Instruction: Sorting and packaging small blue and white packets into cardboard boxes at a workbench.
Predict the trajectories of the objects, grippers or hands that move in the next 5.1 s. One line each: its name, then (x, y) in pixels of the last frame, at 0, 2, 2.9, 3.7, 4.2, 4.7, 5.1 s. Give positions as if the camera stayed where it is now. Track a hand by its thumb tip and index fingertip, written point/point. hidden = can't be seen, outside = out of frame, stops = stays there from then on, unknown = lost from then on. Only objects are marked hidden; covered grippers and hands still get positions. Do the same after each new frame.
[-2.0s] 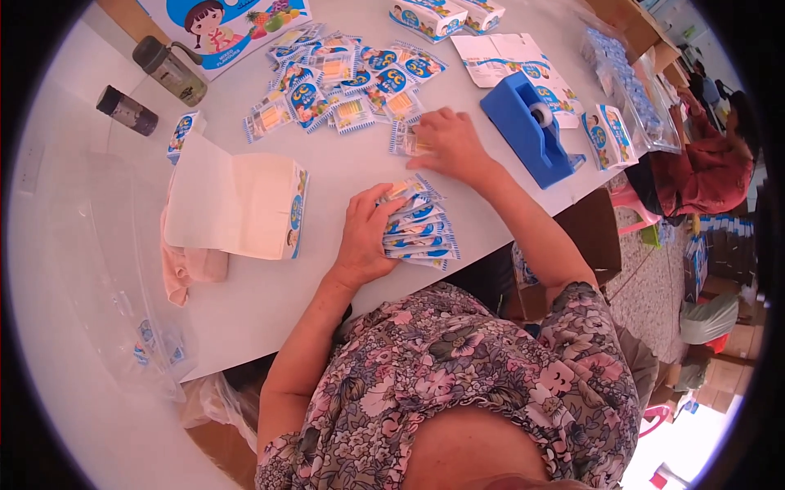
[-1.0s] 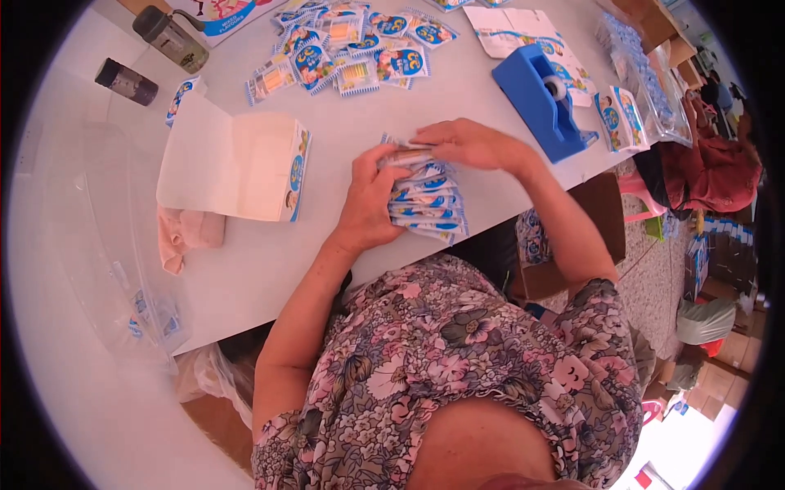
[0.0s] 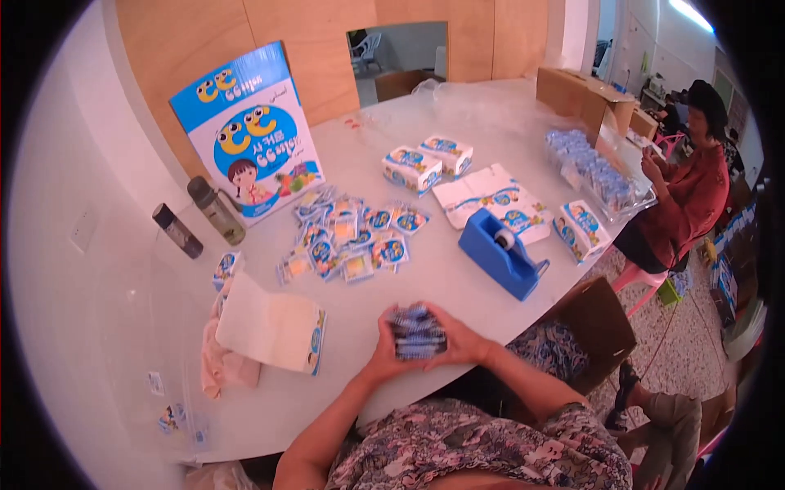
white and blue cardboard box with lid: (287, 331) (287, 331) (286, 331) (324, 330) (324, 325) (324, 327) (331, 322)
stack of blue and white packets: (417, 332) (420, 352) (434, 325) (329, 337) stops
left hand: (431, 365)/(395, 303) (432, 371)/(425, 328) (320, 357)/(248, 348) (357, 360)/(282, 336) stops
right hand: (423, 363)/(419, 305) (412, 378)/(421, 328) (444, 340)/(442, 310) (333, 351)/(341, 325) (331, 347)/(340, 314) (345, 317)/(347, 312) (338, 340)/(327, 333)

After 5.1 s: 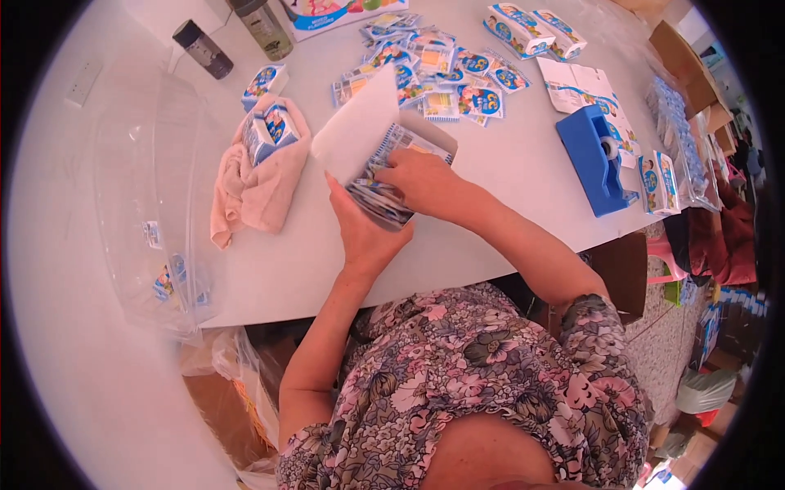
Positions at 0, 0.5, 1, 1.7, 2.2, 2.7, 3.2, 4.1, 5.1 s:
white and blue cardboard box with lid: (395, 165) (319, 190) (321, 199) (329, 197) (316, 179) stops
stack of blue and white packets: (392, 181) (323, 192) (325, 200) (333, 199) (317, 176) (323, 188) stops
loose pile of blue and white packets: (435, 69) (432, 69) (442, 90) (461, 118) (455, 104) stops
small blue and white packet: hidden hidden hidden hidden (488, 188) (488, 188) (491, 174) (680, 368) (482, 209)
small blue and white packet: hidden hidden hidden hidden (446, 199) (446, 199) (442, 200) (427, 215) (447, 223)
left hand: (409, 221)/(326, 176) (345, 233)/(267, 218) (351, 247)/(277, 230) (344, 245)/(268, 228) (327, 214)/(259, 192) (328, 222)/(257, 203) (428, 224)/(419, 190) (419, 219)/(410, 202) (450, 228)/(446, 212)
right hand: (395, 190)/(382, 179) (364, 78)/(369, 65) (383, 99)/(384, 79) (406, 113)/(398, 84) (609, 297)/(623, 279) (524, 249)/(524, 245) (485, 195)/(492, 183) (678, 358)/(680, 361) (478, 216)/(479, 202)

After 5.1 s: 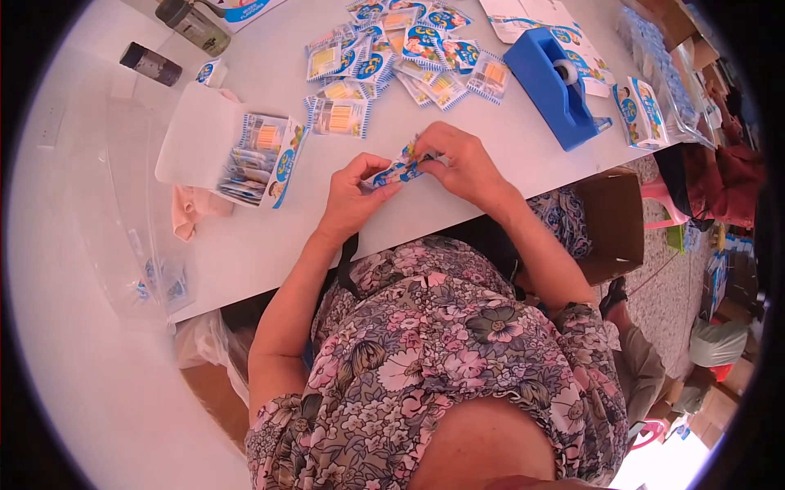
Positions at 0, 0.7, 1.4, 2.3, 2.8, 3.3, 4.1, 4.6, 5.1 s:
stack of blue and white packets: (395, 173) (423, 179) (357, 181) (370, 182) stops
left hand: (394, 182)/(388, 166) (411, 192)/(407, 172) (350, 182)/(340, 170) (367, 194)/(352, 172) (372, 204)/(358, 175) (376, 207)/(364, 178) (371, 200)/(352, 170) (377, 208)/(353, 163) (376, 209)/(355, 175)
right hand: (423, 165)/(420, 150) (502, 92)/(507, 85) (376, 154)/(376, 140) (390, 153)/(377, 144) (391, 73)/(381, 60) (335, 71)/(340, 59) (374, 123)/(369, 115) (377, 140)/(378, 135) (379, 128)/(372, 125)

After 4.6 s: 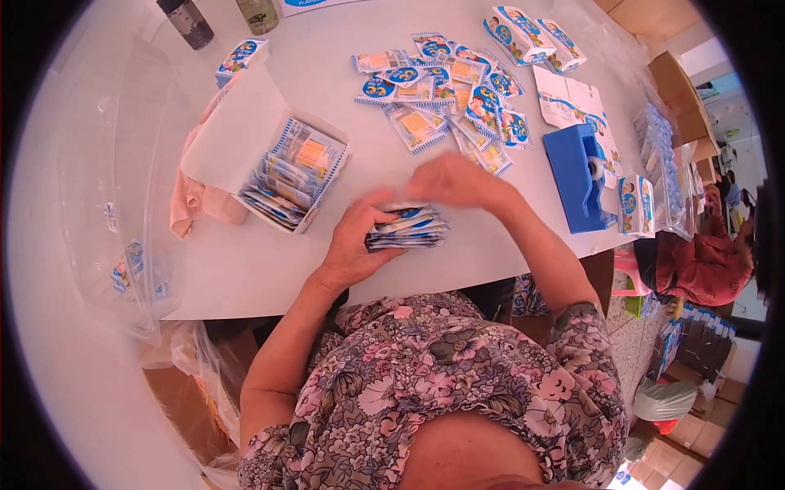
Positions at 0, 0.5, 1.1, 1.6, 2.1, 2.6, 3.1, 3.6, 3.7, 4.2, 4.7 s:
stack of blue and white packets: (407, 228) (409, 230) (409, 230) (413, 231) (417, 236) (417, 239) (416, 236) (417, 239) (415, 241) (418, 236) (437, 216)
left hand: (402, 251)/(394, 203) (401, 251)/(393, 215) (404, 248)/(395, 215) (407, 257)/(395, 209) (407, 266)/(402, 213) (404, 264)/(406, 215) (407, 264)/(398, 207) (401, 267)/(405, 213) (403, 266)/(402, 209) (405, 266)/(399, 204) (419, 270)/(391, 162)
right hand: (417, 183)/(418, 179) (422, 173)/(415, 167) (419, 166)/(417, 165) (383, 107)/(389, 100) (428, 159)/(427, 155) (433, 152)/(438, 151) (477, 112)/(488, 106) (472, 148)/(472, 146) (484, 127)/(493, 128) (420, 234)/(415, 209) (442, 259)/(441, 200)

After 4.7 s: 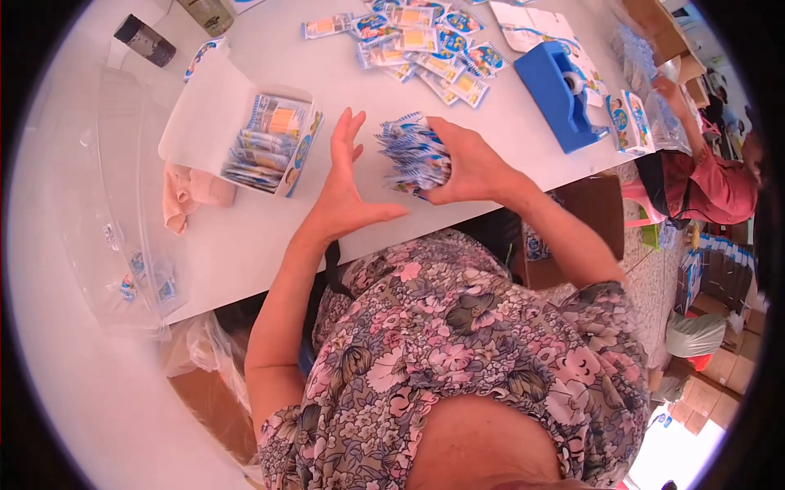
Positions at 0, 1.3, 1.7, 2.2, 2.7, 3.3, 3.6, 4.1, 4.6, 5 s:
white and blue cardboard box with lid: (266, 141) (296, 141) (298, 149) (305, 134) (303, 141) (304, 142) (309, 143) (320, 167) (330, 144) (328, 127)
stack of blue and white packets: (266, 143) (301, 168) hidden hidden hidden hidden hidden hidden hidden hidden
stack of blue and white packets: (415, 154) (302, 110) (310, 152) (309, 129) (312, 137) (294, 139) (300, 141) hidden hidden hidden
left hand: (406, 211)/(353, 111) (348, 178)/(248, 158) (351, 182)/(255, 165) (380, 178)/(337, 121) (375, 188)/(338, 122) (379, 162)/(342, 95) (380, 184)/(364, 115) (388, 256)/(408, 229) (320, 186)/(327, 157) (333, 172)/(317, 132)
right hand: (430, 197)/(415, 138) (324, 143)/(311, 65) (324, 165)/(323, 121) (342, 108)/(337, 99) (343, 117)/(337, 107) (336, 138)/(328, 103) (349, 20)/(318, 43) (303, 174)/(282, 168) (379, 160)/(329, 148) (378, 157)/(338, 119)

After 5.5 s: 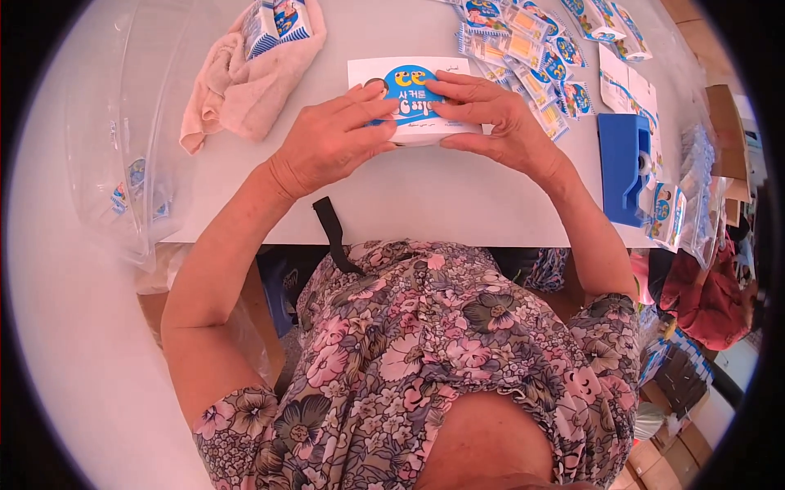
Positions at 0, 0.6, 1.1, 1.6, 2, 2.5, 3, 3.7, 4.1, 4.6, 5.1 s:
white and blue cardboard box with lid: (411, 100) (409, 102) (409, 93) (431, 86) (514, 136) (593, 165) (592, 161) (595, 168) (550, 203) (619, 158) (632, 22)
left hand: (382, 146)/(386, 128) (376, 148)/(387, 132) (385, 148)/(389, 126) (419, 128)/(417, 87) (497, 171)/(499, 136) (574, 192)/(584, 160) (573, 189)/(585, 155) (565, 188)/(584, 163) (516, 216)/(550, 192) (454, 144)/(459, 94) (457, 165)/(466, 122)
right hand: (452, 142)/(431, 107) (449, 144)/(436, 112) (449, 134)/(437, 109) (457, 131)/(451, 111) (645, 200)/(649, 205) (647, 215)/(640, 213) (587, 236)/(581, 242) (575, 214)/(590, 223) (546, 218)/(592, 184) (613, 211)/(648, 126) (628, 40)/(647, 28)

